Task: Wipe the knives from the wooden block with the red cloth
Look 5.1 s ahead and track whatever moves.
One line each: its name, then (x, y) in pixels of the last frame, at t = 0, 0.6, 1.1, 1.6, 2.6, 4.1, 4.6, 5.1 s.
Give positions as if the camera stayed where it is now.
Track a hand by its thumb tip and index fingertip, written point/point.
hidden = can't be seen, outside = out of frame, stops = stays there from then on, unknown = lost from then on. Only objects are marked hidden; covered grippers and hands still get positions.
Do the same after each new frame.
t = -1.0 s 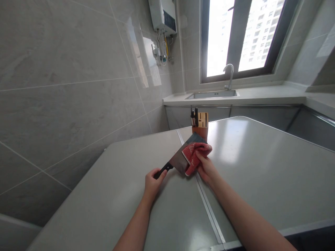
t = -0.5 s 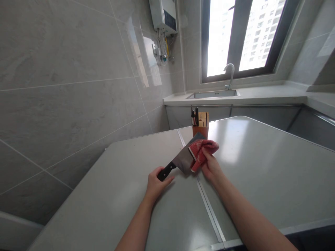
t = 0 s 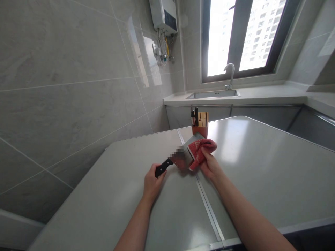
steel cleaver with black handle: (181, 155) (180, 146) (172, 144) (192, 156) (187, 144) (193, 153) (200, 153) (194, 152)
red cloth: (200, 152) (188, 160) (187, 160) (184, 160) (184, 166) (183, 169) (182, 168) (182, 166)
left hand: (165, 171)/(163, 168) (162, 169)/(158, 166) (161, 168)/(158, 164) (173, 175)/(174, 174) (177, 179)/(178, 182) (176, 178)/(178, 172) stops
right hand: (202, 148)/(201, 146) (190, 157)/(188, 153) (190, 158)/(187, 155) (190, 163)/(186, 161) (184, 162)/(182, 158) (181, 170)/(178, 160) unknown

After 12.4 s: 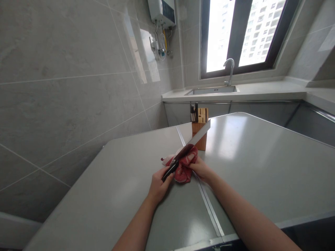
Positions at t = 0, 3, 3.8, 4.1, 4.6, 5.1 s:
left hand: (173, 174)/(174, 167) (174, 175)/(176, 168) (174, 173)/(176, 172) (172, 172)/(173, 175) (175, 175)/(173, 181) (175, 175)/(175, 178)
right hand: (183, 164)/(182, 155) (182, 168)/(179, 160) (184, 160)/(183, 153) (187, 156)/(187, 151) (184, 162)/(182, 153) (183, 167)/(180, 157)

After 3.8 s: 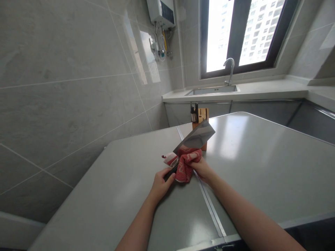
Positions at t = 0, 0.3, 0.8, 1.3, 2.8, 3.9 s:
red cloth: (186, 165) (188, 162) (187, 164) (184, 167) (183, 168) (182, 171)
left hand: (175, 174)/(177, 172) (174, 172)/(174, 176) (176, 175)/(174, 181) (177, 176)/(176, 178) stops
right hand: (185, 161)/(184, 153) (188, 157)/(187, 151) (185, 162)/(183, 154) (184, 168)/(181, 157) (183, 170)/(180, 158) (181, 170)/(180, 160)

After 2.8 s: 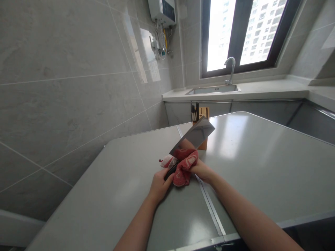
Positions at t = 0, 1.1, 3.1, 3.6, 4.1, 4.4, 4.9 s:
steel cleaver with black handle: (190, 142) (188, 141) (194, 142) (187, 139) (173, 137) (180, 112) (184, 100)
red cloth: (183, 167) (182, 170) (183, 167) (184, 166) (185, 169) (186, 168) (192, 171)
left hand: (174, 174)/(175, 174) (173, 172)/(174, 176) (175, 174)/(177, 171) (172, 172)/(172, 172) (166, 170)/(166, 170) (171, 162)/(170, 166) (180, 160)/(177, 168)
right hand: (183, 169)/(180, 158) (181, 169)/(180, 159) (183, 165)/(180, 158) (183, 166)/(180, 155) (183, 169)/(180, 160) (185, 169)/(182, 160) (198, 173)/(188, 165)

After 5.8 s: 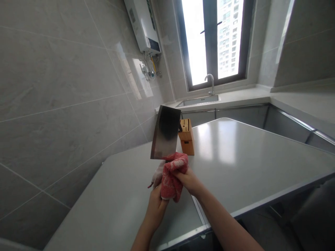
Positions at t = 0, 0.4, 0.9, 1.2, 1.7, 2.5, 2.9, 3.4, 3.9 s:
steel cleaver with black handle: (166, 138) (162, 139) (157, 140) (158, 140) (156, 142) (155, 139) (157, 138) (162, 139) (160, 140)
red cloth: (172, 176) (159, 167) (165, 170) (163, 171) (164, 172) (162, 169) (163, 168) (166, 162) (164, 165)
right hand: (171, 169)/(169, 160) (156, 168)/(155, 161) (162, 163)/(161, 161) (160, 172)/(159, 166) (160, 171)/(161, 164) (159, 170)/(159, 162) (160, 168)/(160, 159) (164, 161)/(164, 154) (161, 166)/(161, 158)

